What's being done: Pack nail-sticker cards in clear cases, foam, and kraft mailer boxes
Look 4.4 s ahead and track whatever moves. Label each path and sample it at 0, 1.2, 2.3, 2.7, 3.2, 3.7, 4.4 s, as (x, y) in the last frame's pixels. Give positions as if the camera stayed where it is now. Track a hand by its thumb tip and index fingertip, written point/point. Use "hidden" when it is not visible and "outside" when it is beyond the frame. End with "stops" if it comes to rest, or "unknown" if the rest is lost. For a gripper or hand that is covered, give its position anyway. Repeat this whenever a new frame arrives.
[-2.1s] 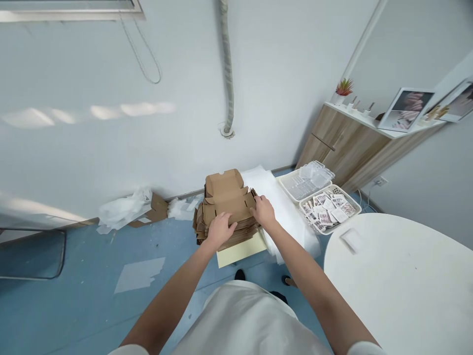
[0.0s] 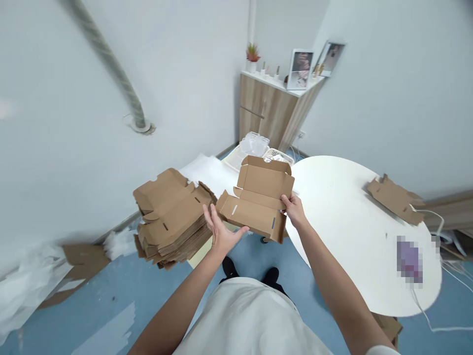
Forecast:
kraft mailer box: (259, 200) (342, 239) (343, 236) (347, 240) (346, 239) (338, 237) (342, 236)
left hand: (248, 228)/(211, 205) (314, 237)/(312, 234) (325, 249)/(333, 247) (332, 257)/(344, 234) (335, 260)/(345, 235) (313, 238)/(311, 226) (325, 237)/(321, 229)
right hand: (282, 196)/(282, 199) (366, 249)/(365, 243) (367, 245)/(366, 236) (373, 251)/(370, 240) (347, 269)/(352, 243) (345, 268)/(352, 243) (339, 263)/(348, 240)

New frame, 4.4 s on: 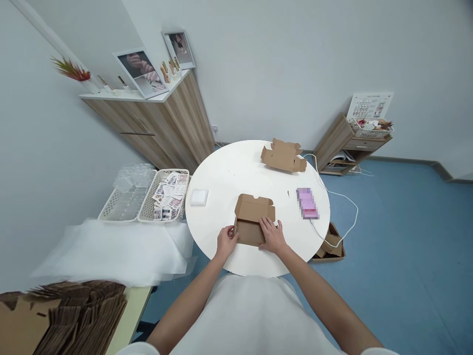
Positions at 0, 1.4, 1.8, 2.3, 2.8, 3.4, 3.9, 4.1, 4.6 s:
left hand: (236, 234)/(234, 227) (242, 253)/(235, 223) (239, 254)/(240, 222) (242, 254)/(241, 222) (242, 254)/(241, 222) (243, 254)/(241, 222) (244, 255)/(242, 221) (245, 250)/(233, 224) (243, 244)/(246, 227)
right hand: (259, 248)/(259, 221) (259, 257)/(257, 224) (262, 252)/(264, 221) (280, 241)/(276, 231) (268, 240)/(268, 232) (270, 236)/(272, 239) (269, 236)/(272, 239) (271, 238)/(273, 236) (279, 241)/(276, 232)

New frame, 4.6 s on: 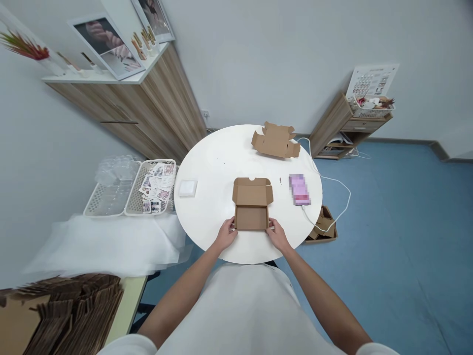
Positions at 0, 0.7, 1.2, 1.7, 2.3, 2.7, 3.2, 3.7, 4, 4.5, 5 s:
white foam-wrapped case: (188, 187) (188, 187) (188, 187) (189, 190) (202, 196) (248, 213) (260, 214) (249, 217) (245, 218) (239, 217) (239, 217)
left hand: (234, 233)/(237, 216) (229, 237)/(225, 220) (184, 196)/(178, 190) (185, 196)/(186, 189) (200, 206)/(201, 197) (245, 222)/(244, 210) (257, 223)/(253, 212) (246, 228)/(243, 215) (243, 228)/(242, 216) (224, 194)/(226, 196) (219, 186)/(233, 191)
right hand: (269, 229)/(267, 219) (271, 225)/(281, 212) (201, 201)/(203, 196) (194, 195)/(196, 191) (213, 205)/(216, 202) (257, 221)/(260, 218) (269, 221)/(267, 217) (258, 225)/(254, 220) (253, 227)/(251, 224) (273, 196)/(270, 200) (274, 191)/(262, 191)

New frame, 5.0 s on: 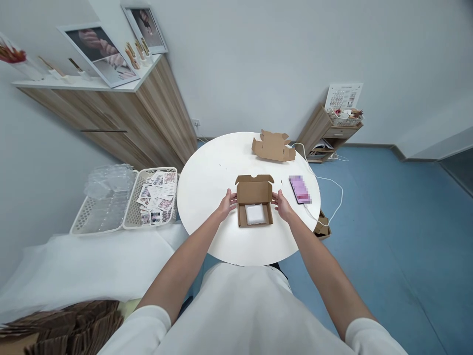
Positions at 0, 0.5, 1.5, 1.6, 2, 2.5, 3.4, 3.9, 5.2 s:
kraft mailer box: (254, 203) (255, 212) (254, 220) (254, 220) (254, 220) (253, 223) stops
left hand: (229, 189)/(241, 194) (227, 200)/(240, 205) (243, 228)/(234, 218) (242, 228)/(236, 219) (241, 234)/(241, 222) (240, 223)/(238, 215) (237, 224)/(238, 214) (234, 226)/(237, 214) (240, 236)/(239, 230)
right hand: (281, 191)/(268, 192) (287, 202)/(271, 204) (271, 228)/(272, 224) (271, 228)/(272, 224) (271, 232)/(270, 222) (272, 215)/(267, 222) (271, 217)/(266, 217) (271, 219)/(267, 216) (270, 233)/(270, 230)

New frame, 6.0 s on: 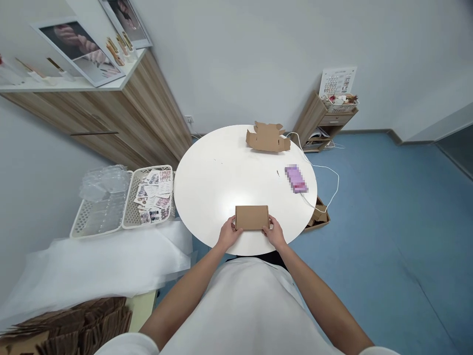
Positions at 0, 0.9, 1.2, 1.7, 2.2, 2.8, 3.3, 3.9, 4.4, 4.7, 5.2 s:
kraft mailer box: (252, 218) (286, 230) (315, 233) (320, 245) stops
nail-sticker card: hidden hidden hidden hidden hidden hidden hidden (148, 215) (148, 213) (150, 206) (177, 206)
left hand: (241, 229)/(236, 216) (298, 228)/(294, 217) (345, 233)/(340, 223) (352, 220)/(343, 204) (317, 210)/(312, 198) (201, 248)/(196, 239) (164, 242)/(161, 237) (147, 215)/(144, 209) unknown
right hand: (264, 228)/(268, 214) (328, 234)/(328, 228) (371, 237)/(368, 235) (370, 229)/(371, 223) (344, 209)/(342, 201) (233, 231)/(227, 223) (185, 220)/(182, 218) (150, 218)/(146, 213) (156, 209)/(153, 206) (157, 203)/(156, 200) (186, 213)/(185, 195)

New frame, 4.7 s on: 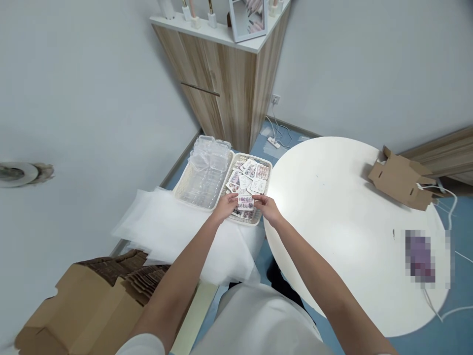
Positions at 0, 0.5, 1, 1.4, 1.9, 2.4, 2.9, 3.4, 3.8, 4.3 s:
nail-sticker card: (245, 202) (286, 229) (361, 287) (394, 308) (397, 308) (406, 316) (390, 302) (339, 269) (289, 241) (286, 238)
left hand: (239, 202)/(239, 195) (280, 229)/(278, 218) (356, 278)/(348, 271) (377, 303)/(372, 299) (389, 306)/(378, 296) (397, 315)/(384, 310) (382, 304)/(370, 293) (331, 278)/(327, 256) (283, 248)/(283, 231) (281, 249)/(277, 230)
right hand: (255, 205)/(252, 198) (291, 242)/(293, 217) (370, 302)/(366, 271) (414, 313)/(403, 292) (410, 316)/(392, 294) (421, 314)/(402, 295) (397, 319)/(393, 288) (348, 285)/(346, 260) (295, 251)/(295, 232) (290, 249)/(293, 231)

